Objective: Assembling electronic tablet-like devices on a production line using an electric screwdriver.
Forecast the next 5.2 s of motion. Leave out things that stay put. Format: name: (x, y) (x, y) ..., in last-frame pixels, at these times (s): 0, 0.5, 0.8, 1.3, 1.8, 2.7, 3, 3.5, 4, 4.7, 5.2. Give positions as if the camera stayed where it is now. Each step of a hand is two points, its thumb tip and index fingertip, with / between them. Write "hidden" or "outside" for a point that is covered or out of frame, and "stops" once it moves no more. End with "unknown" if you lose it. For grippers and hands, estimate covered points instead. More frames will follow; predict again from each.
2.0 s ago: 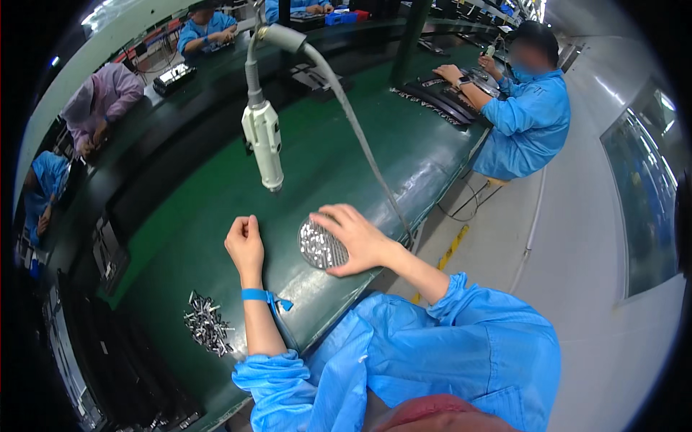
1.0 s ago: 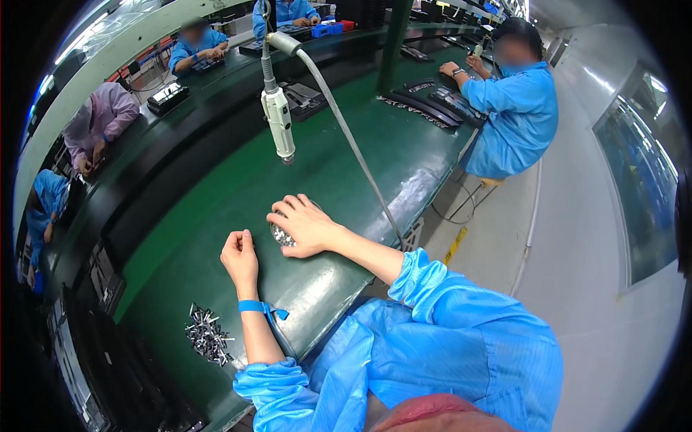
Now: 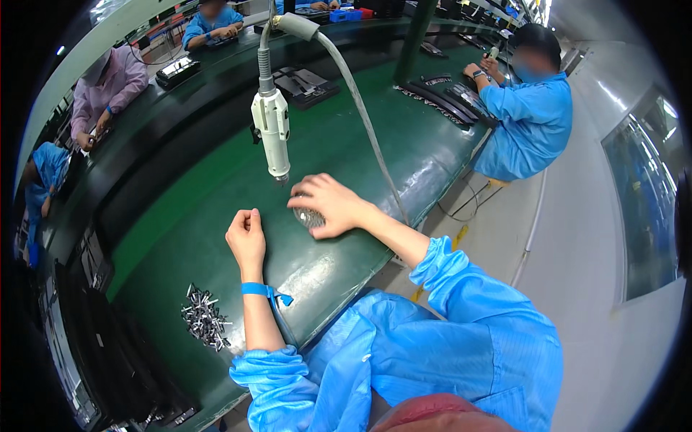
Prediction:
round perforated screw tray: (311, 210) (299, 213) (296, 212) (306, 227) (303, 211) (308, 202) (309, 219) (315, 213) (323, 211) (329, 188) (329, 188)
open black tablet with silver batteries: (303, 85) (303, 85) (303, 85) (303, 85) (303, 85) (303, 85) (303, 85) (303, 85) (303, 85) (303, 85) (241, 115)
right hand: (316, 230)/(295, 204) (304, 232)/(282, 206) (299, 232)/(278, 206) (315, 244)/(288, 222) (306, 227)/(285, 202) (310, 221)/(293, 204) (320, 241)/(301, 185) (341, 229)/(308, 176) (343, 230)/(324, 168) (296, 186)/(281, 164) (271, 111)/(284, 113)

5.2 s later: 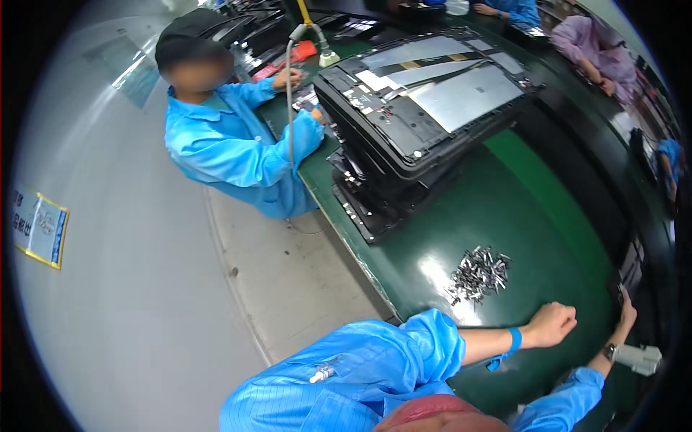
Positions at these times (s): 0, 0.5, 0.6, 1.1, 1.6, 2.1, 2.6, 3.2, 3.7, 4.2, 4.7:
pale green electric screwdriver: (637, 359) (637, 359) (637, 359) (637, 359) (637, 359) (606, 419) (598, 416) (597, 407) stops
open black tablet with silver batteries: (629, 272) (623, 261) (620, 267) (597, 310) (592, 310) (571, 341) (531, 363) (535, 360) (533, 357) (529, 355) (524, 352)
left hand: (573, 321)/(567, 323) (574, 316)/(566, 319) (575, 310)/(570, 308) (579, 319)/(580, 278) (573, 325)/(574, 284) (551, 318)/(558, 288) (489, 349)/(507, 308) (486, 357)/(511, 315) (487, 357)/(510, 321) stops
right hand: (626, 291)/(622, 302) (631, 279)/(622, 285) (632, 287)/(623, 290) (604, 363)/(606, 356) (612, 414)/(620, 380) (599, 397)/(614, 385) (591, 390)/(610, 386) (588, 386)/(606, 381) (588, 385)/(606, 380) (582, 387)/(602, 377) (594, 388)/(611, 380)

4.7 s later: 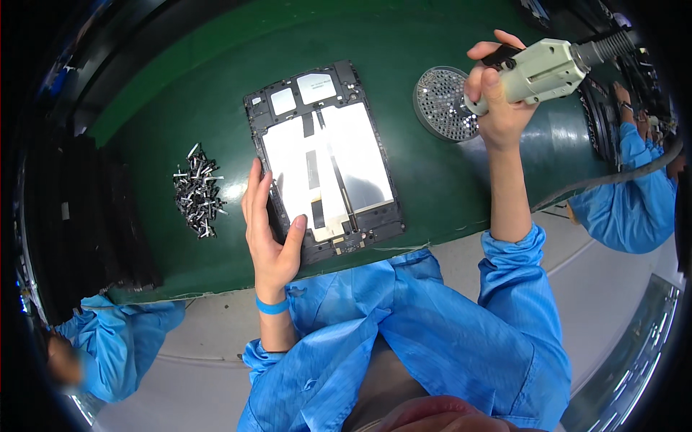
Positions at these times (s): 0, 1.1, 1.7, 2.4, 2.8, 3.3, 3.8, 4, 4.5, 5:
pale green electric screwdriver: (530, 77) (379, 90) (476, 75) (487, 33) (486, 28) (435, 17) (173, 83) (159, 106) (149, 116) (147, 118)
open black tablet with silver batteries: (323, 165) (336, 169) (336, 169) (336, 169) (336, 169) (339, 173) (345, 186) stops
small flex cable component: hidden (238, 175) (253, 136) (273, 95) (277, 91) (276, 99) (283, 115) stops
left hand: (299, 216)/(270, 173) (224, 204)/(223, 201) (251, 156)/(252, 149) (258, 96)/(255, 93) (264, 95)/(261, 94) (263, 105)/(263, 98) (274, 117)/(274, 116) stops
right hand: (480, 66)/(492, 32) (441, 29)/outside (443, 33)/outside (442, 35)/outside (443, 33)/outside (422, 30)/outside (233, 80)/(233, 25) (245, 78)/(243, 26) (241, 80)/(240, 33) (229, 89)/(221, 48)

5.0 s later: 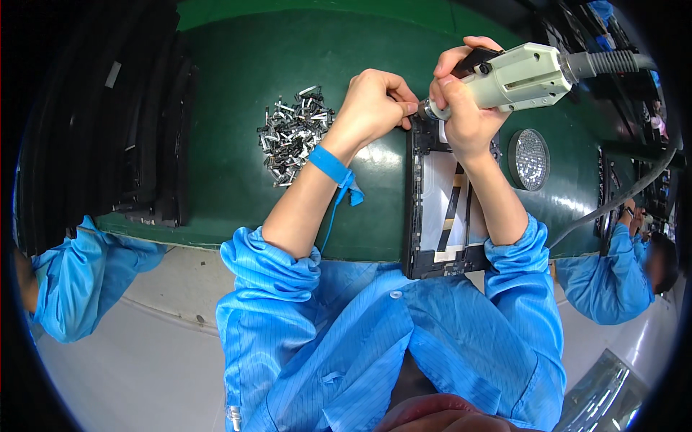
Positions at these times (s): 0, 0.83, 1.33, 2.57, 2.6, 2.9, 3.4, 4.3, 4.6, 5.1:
pale green electric screwdriver: (504, 82) (560, 89) (655, 160) (660, 183) (659, 183) (638, 174) (586, 165) (576, 157) (574, 157) (573, 165)
open black tablet with silver batteries: (449, 197) (458, 199) (468, 182) outside stops
open black tablet with silver batteries: hidden hidden (641, 90) (546, 39) (548, 47) (536, 114) (486, 177) (456, 176) stops
left hand: (412, 106)/(414, 106) (405, 166)/(390, 140) (412, 229)/(401, 207) (545, 49)/(535, 43) (549, 53)/(540, 48) (436, 112)/(437, 103) (410, 240)/(376, 192) (321, 314)/(317, 317) (334, 263)/(329, 263) (368, 226)/(368, 226)
right hand: (445, 75)/(462, 39) (514, 63)/(530, 38) unknown

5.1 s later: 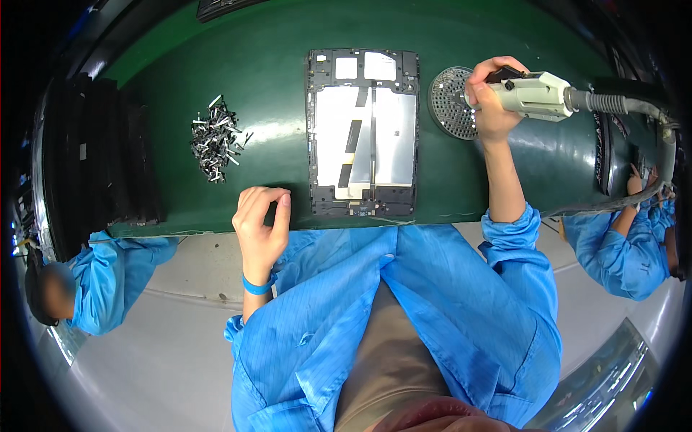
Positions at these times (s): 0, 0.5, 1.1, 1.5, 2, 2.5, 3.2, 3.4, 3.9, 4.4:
pale green electric screwdriver: (523, 96) (542, 90) (545, 35) (555, 30) (561, 34) (554, 33) (356, 12) (346, 19) (343, 28) (335, 28)
open black tablet with silver batteries: (363, 134) (363, 134) (363, 134) (363, 134) (363, 134) (363, 134) (360, 142) (355, 143) stops
small flex cable component: hidden hidden hidden hidden (290, 86) (329, 49) (324, 71) stops
left hand: (283, 196)/(283, 196) (245, 185)/(246, 186) (240, 142)/(239, 141) (237, 156)/(230, 146) (275, 94)/(275, 91) (315, 47)/(315, 43) (317, 70)/(315, 72) stops
right hand: (477, 81)/(495, 56) (509, 70)/(525, 45) (504, 1)/outside outside outside outside (303, 27)/outside (303, 29)/outside (307, 33)/outside (294, 39)/outside

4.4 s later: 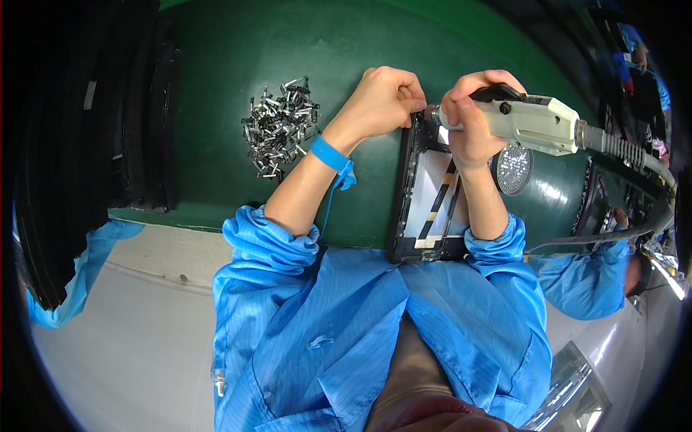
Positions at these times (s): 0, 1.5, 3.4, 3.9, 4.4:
pale green electric screwdriver: (512, 122) (645, 207) (632, 239) (597, 237) (587, 216)
open black tablet with silver batteries: (432, 190) (435, 183) (493, 12) stops
left hand: (419, 106)/(419, 108) (406, 221)/(377, 193) unknown
right hand: (461, 95)/(492, 67) (639, 165)/(651, 155) (637, 208)/(643, 193) (592, 197)/(599, 187) (570, 187)/(584, 177)

